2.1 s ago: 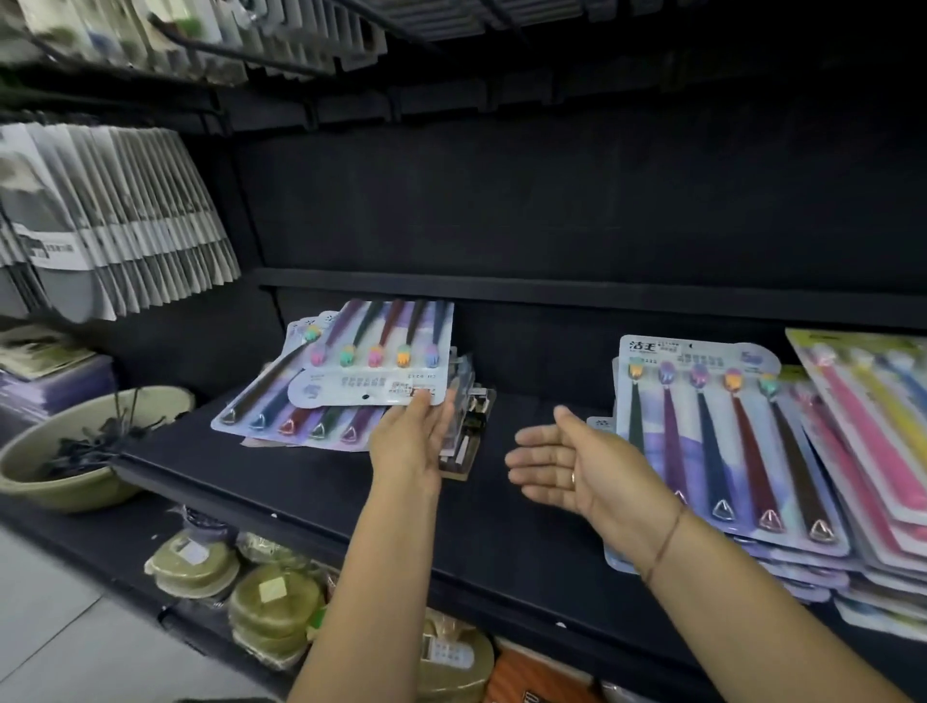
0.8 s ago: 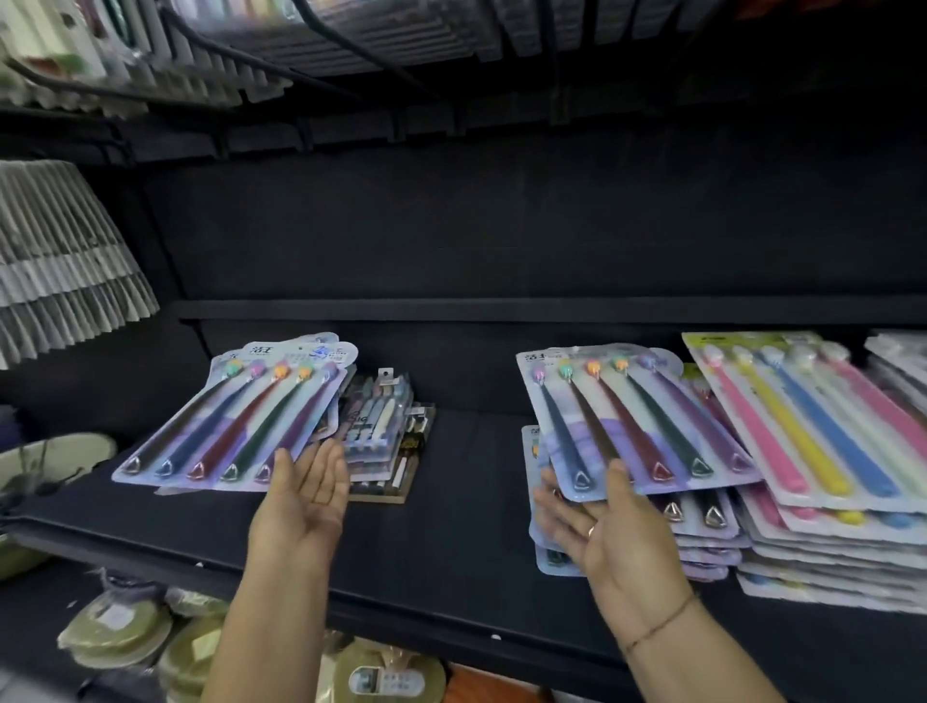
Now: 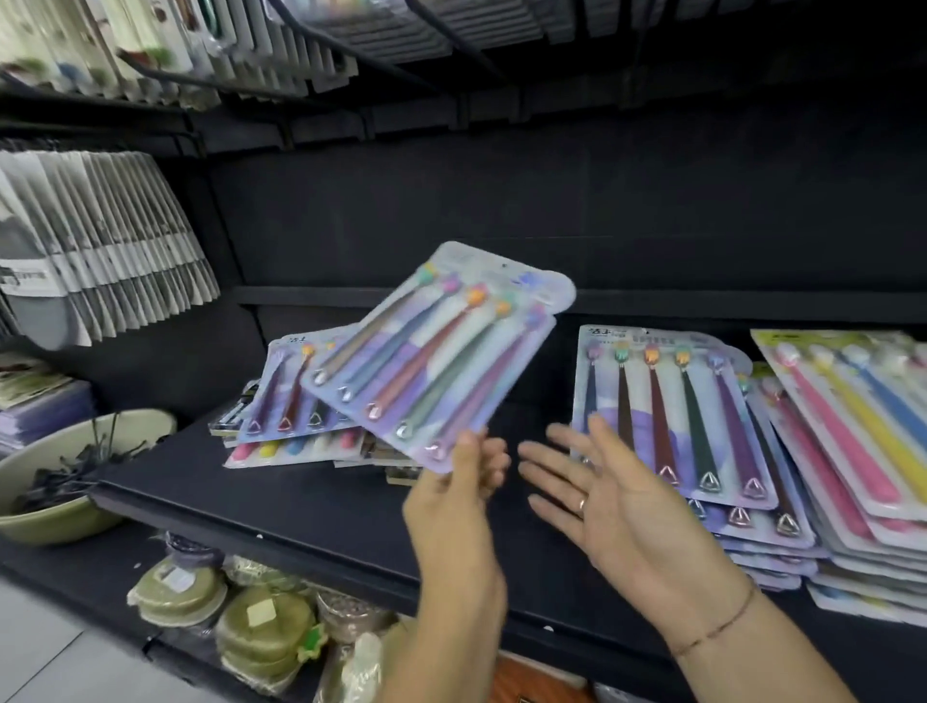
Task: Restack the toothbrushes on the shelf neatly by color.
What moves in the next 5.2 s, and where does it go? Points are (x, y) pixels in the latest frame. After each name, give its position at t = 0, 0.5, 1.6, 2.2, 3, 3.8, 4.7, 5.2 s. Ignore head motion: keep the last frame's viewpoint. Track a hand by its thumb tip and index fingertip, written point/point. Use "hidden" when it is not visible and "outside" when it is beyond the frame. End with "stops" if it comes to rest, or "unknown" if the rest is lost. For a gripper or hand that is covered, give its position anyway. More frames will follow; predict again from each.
purple five-toothbrush card: (435, 355) (652, 414) (687, 415) (687, 415) hidden hidden hidden hidden
purple five-toothbrush card: (294, 388) (294, 388) (294, 388) (314, 381) (706, 404) (712, 390) hidden hidden
purple five-toothbrush card: hidden hidden hidden hidden (407, 384) (442, 384) (708, 379) (676, 389)
yellow-topped card of bright toothbrushes: (290, 451) (290, 451) (290, 451) (279, 444) (411, 460) (443, 511) (629, 402) outside
left hand: (467, 434)/(489, 436) (577, 456)/(568, 455) (268, 423)/(280, 440) (300, 439)/(303, 440) (409, 449)/(415, 440) (458, 511)/(439, 487) (611, 473)/(601, 449) (916, 473)/(864, 461)
right hand: (581, 417)/(539, 428) (737, 428)/(724, 398) (586, 488)/(596, 421) (374, 395)/(380, 411) (799, 449)/(800, 424) (571, 394)/(584, 382) (754, 394)/(802, 374) outside

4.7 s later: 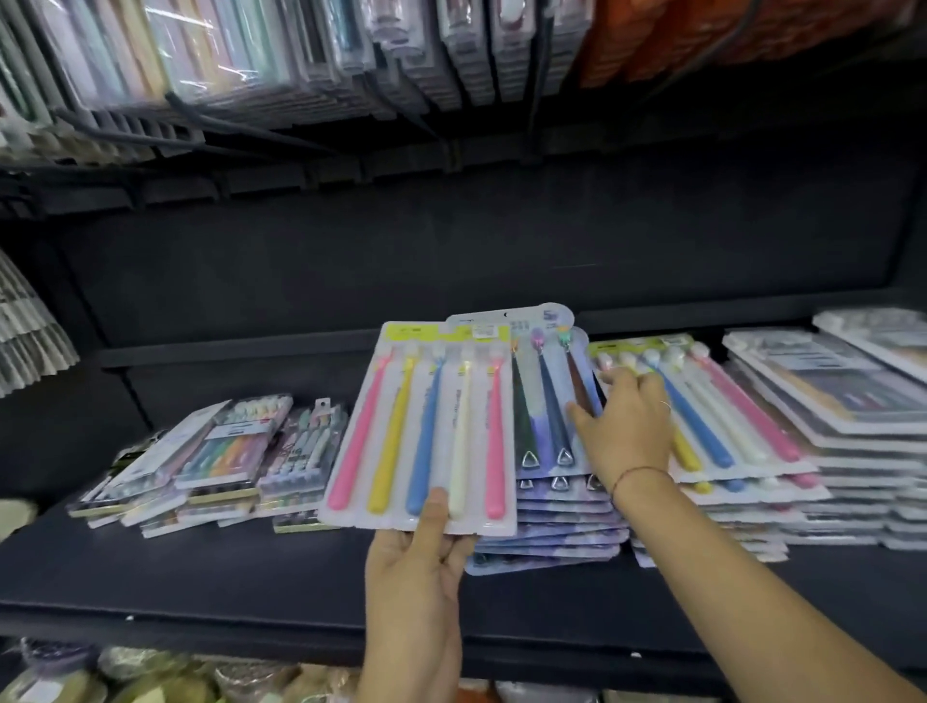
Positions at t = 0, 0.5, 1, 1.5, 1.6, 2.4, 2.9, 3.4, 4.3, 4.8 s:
purple five-toothbrush card: (543, 391) (519, 402) stops
yellow-topped card of bright toothbrushes: (427, 428) (682, 394) (695, 400) (706, 392) stops
bluish clear toothbrush box: (304, 446) (304, 446) (304, 446) (304, 446) (304, 446) (297, 448) (310, 443) (305, 449) (331, 448) outside
clear box of pastel toothbrushes: (232, 442) (232, 442) (232, 442) (232, 442) (232, 442) (232, 442) (249, 443) (236, 474) (217, 448) (756, 374)
left hand: (438, 488)/(430, 469) (648, 449)/(623, 445) (603, 473)/(546, 434) (511, 460)/(475, 411) (393, 450)/(366, 416) (239, 448)/(196, 451) (247, 461)/(215, 467) (229, 501)/(220, 505) (239, 506)/(256, 457) (763, 439)/(744, 407)
right hand: (572, 400)/(606, 378) (740, 429)/(719, 427) (751, 468)/(785, 428) (616, 526)/(622, 477) (480, 560)/(474, 518) (309, 458)/(323, 463) (309, 451)/(318, 460) (333, 456)/(325, 466) (394, 449)/(373, 490) outside

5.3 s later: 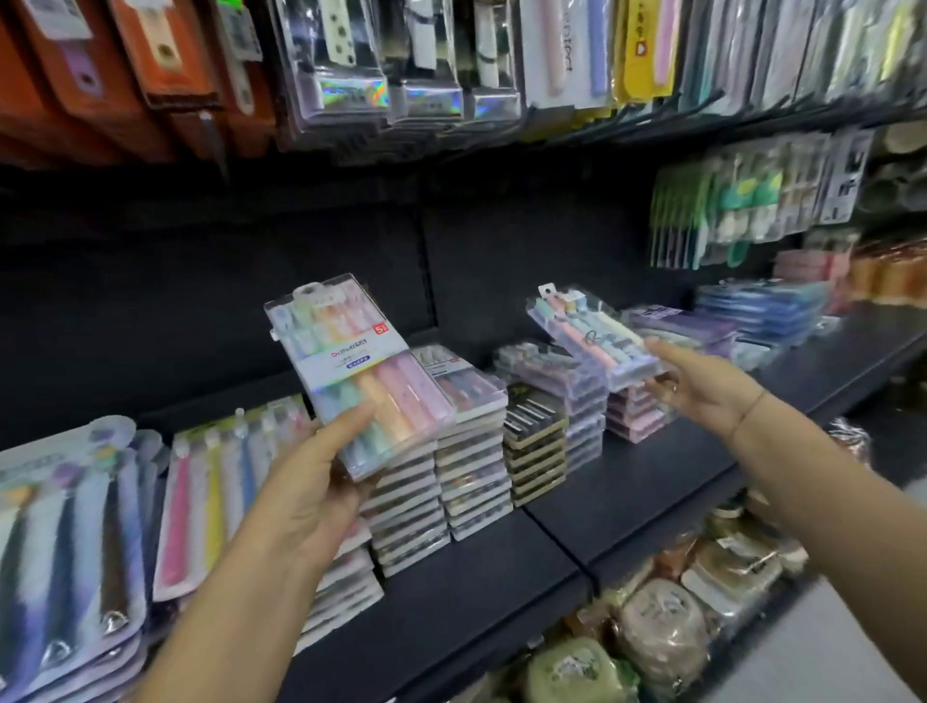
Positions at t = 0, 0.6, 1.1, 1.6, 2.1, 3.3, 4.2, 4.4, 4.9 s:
bluish clear toothbrush box: (594, 333) (568, 350) (557, 353) stops
clear box of pastel toothbrushes: (359, 374) (372, 352) (378, 365) (396, 348) (445, 358) (407, 358) (429, 373) (377, 374) (371, 406)
black and gold toothbrush box: hidden hidden hidden (317, 369) (291, 413) (469, 347) (524, 400) (523, 398) (546, 406)
left hand: (379, 408)/(371, 388) (389, 385)/(389, 367) (394, 396)/(388, 381) (344, 377)/(345, 381) (293, 429)/(290, 427) (452, 363)/(458, 378) (414, 379)/(411, 392) (358, 388)/(360, 396) (413, 415)/(340, 386)
right hand: (641, 342)/(638, 344) (603, 328)/(609, 346) (536, 325)/(547, 322) (435, 364)/(434, 382) (477, 341)/(477, 365) (528, 367)/(515, 377) (540, 417)/(541, 430) (536, 416)/(537, 438) (460, 401)/(470, 364)

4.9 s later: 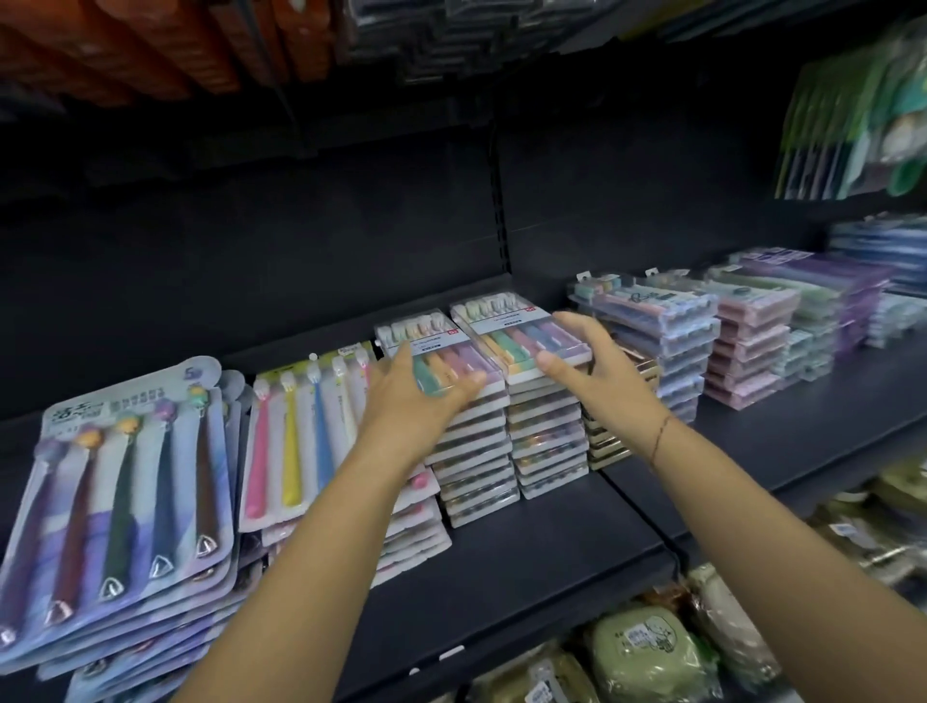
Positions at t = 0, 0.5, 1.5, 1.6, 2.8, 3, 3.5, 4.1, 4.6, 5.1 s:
clear box of pastel toothbrushes: (439, 355) (326, 412) (326, 412) (326, 412) (326, 412) (326, 412) hidden hidden hidden hidden
clear box of pastel toothbrushes: hidden hidden outside outside (175, 408) (343, 336) (417, 339) (410, 335) stops
clear box of pastel toothbrushes: hidden outside outside outside (383, 374) (512, 296) (527, 311) (517, 304) stops
left hand: (484, 367)/(407, 333) (231, 441)/(203, 397) outside outside (157, 432)/(172, 423) (344, 337)/(337, 345) (438, 330)/(389, 339) outside outside outside
right hand: (537, 353)/(548, 313) (354, 486)/(368, 445) outside outside (381, 399)/(366, 373) (524, 293)/(529, 282) (559, 306)/(552, 307) outside outside outside

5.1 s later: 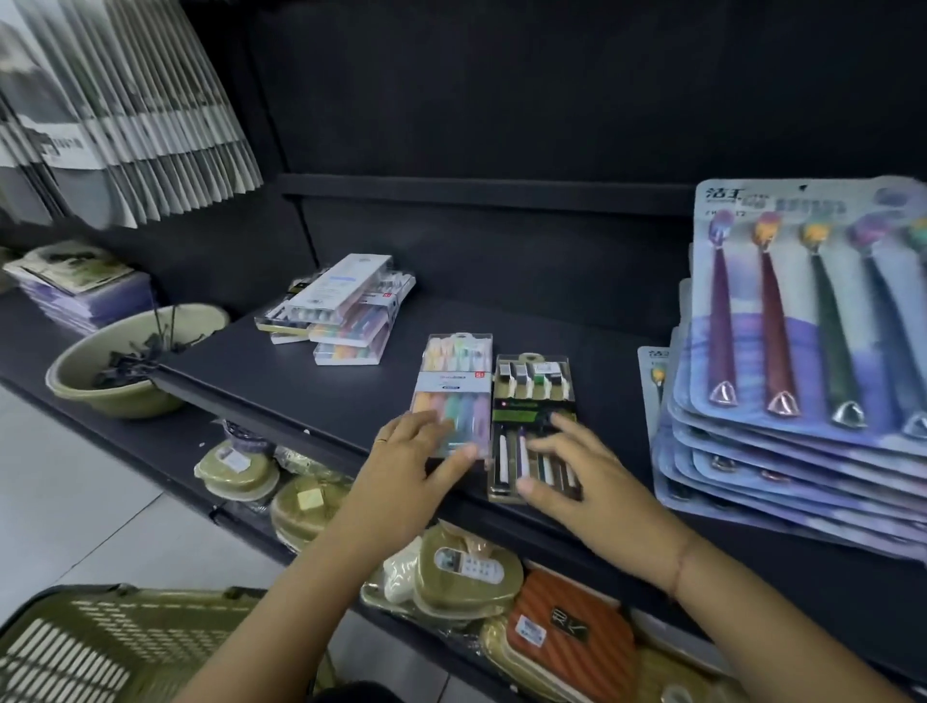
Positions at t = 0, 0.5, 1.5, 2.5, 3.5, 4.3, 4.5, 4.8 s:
clear box of pastel toothbrushes: (452, 391) (455, 404) (493, 434) hidden hidden hidden hidden hidden
black and gold toothbrush box: (530, 423) (536, 446) (637, 583) outside hidden hidden hidden hidden
left hand: (471, 442)/(449, 415) (461, 433)/(434, 447) (493, 517)/(473, 473) unknown
right hand: (514, 476)/(520, 438) (559, 480)/(606, 432) (723, 629)/(734, 615) unknown

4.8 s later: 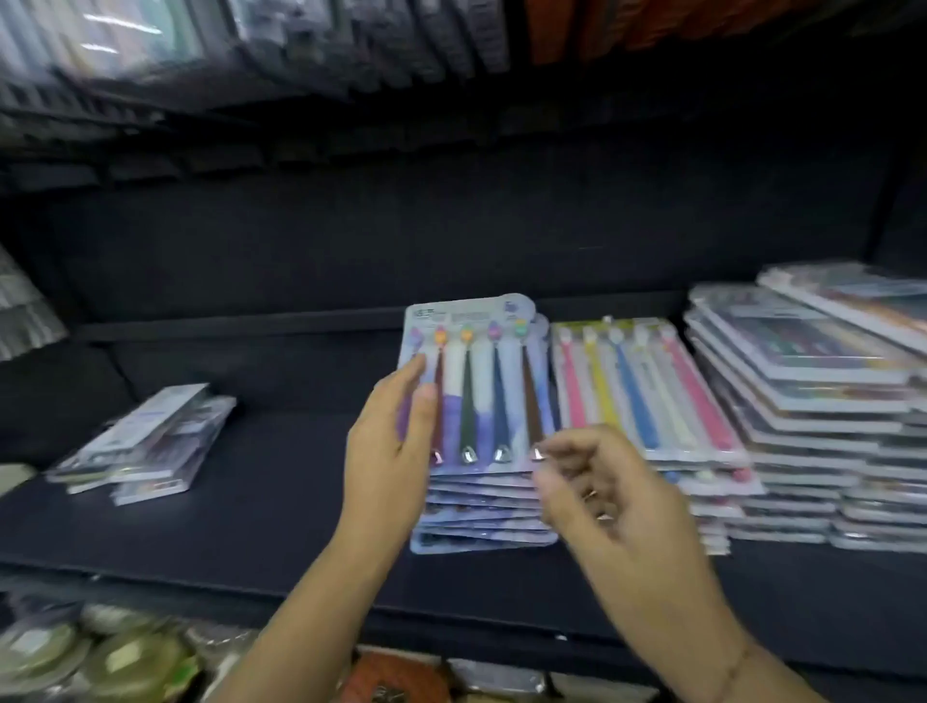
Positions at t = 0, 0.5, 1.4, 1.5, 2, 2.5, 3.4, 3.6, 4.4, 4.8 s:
white-backed box of pastel toothbrushes: (145, 422) (145, 422) (173, 427) (178, 426) (225, 453) (313, 479) (301, 485) (271, 498) outside outside
black and gold toothbrush box: hidden (80, 432) (120, 440) (117, 443) (150, 467) (205, 486) (157, 551) (157, 551) (157, 551) hidden
bluish clear toothbrush box: hidden hidden hidden hidden hidden hidden (208, 465) (147, 443) (748, 299) (793, 318)
clear box of pastel toothbrushes: (156, 486) (156, 486) (156, 486) (156, 486) (211, 532) (300, 578) (230, 573) stops
left hand: (429, 387)/(430, 354) (71, 442)/(47, 448) (99, 413)/(75, 430) (103, 421)/(82, 437) (169, 473)/(154, 460) (268, 484)/(244, 458) (204, 477)/(210, 479) (141, 462)/(150, 449) (719, 302)/(702, 293) (751, 293)/(727, 302)
right hand: (526, 470)/(534, 461) (162, 458)/(207, 445) (186, 415)/(192, 428) (175, 421)/(196, 422) (238, 473)/(246, 446) (321, 508)/(336, 500) (333, 517)/(341, 468) (317, 555)/(324, 499) outside outside

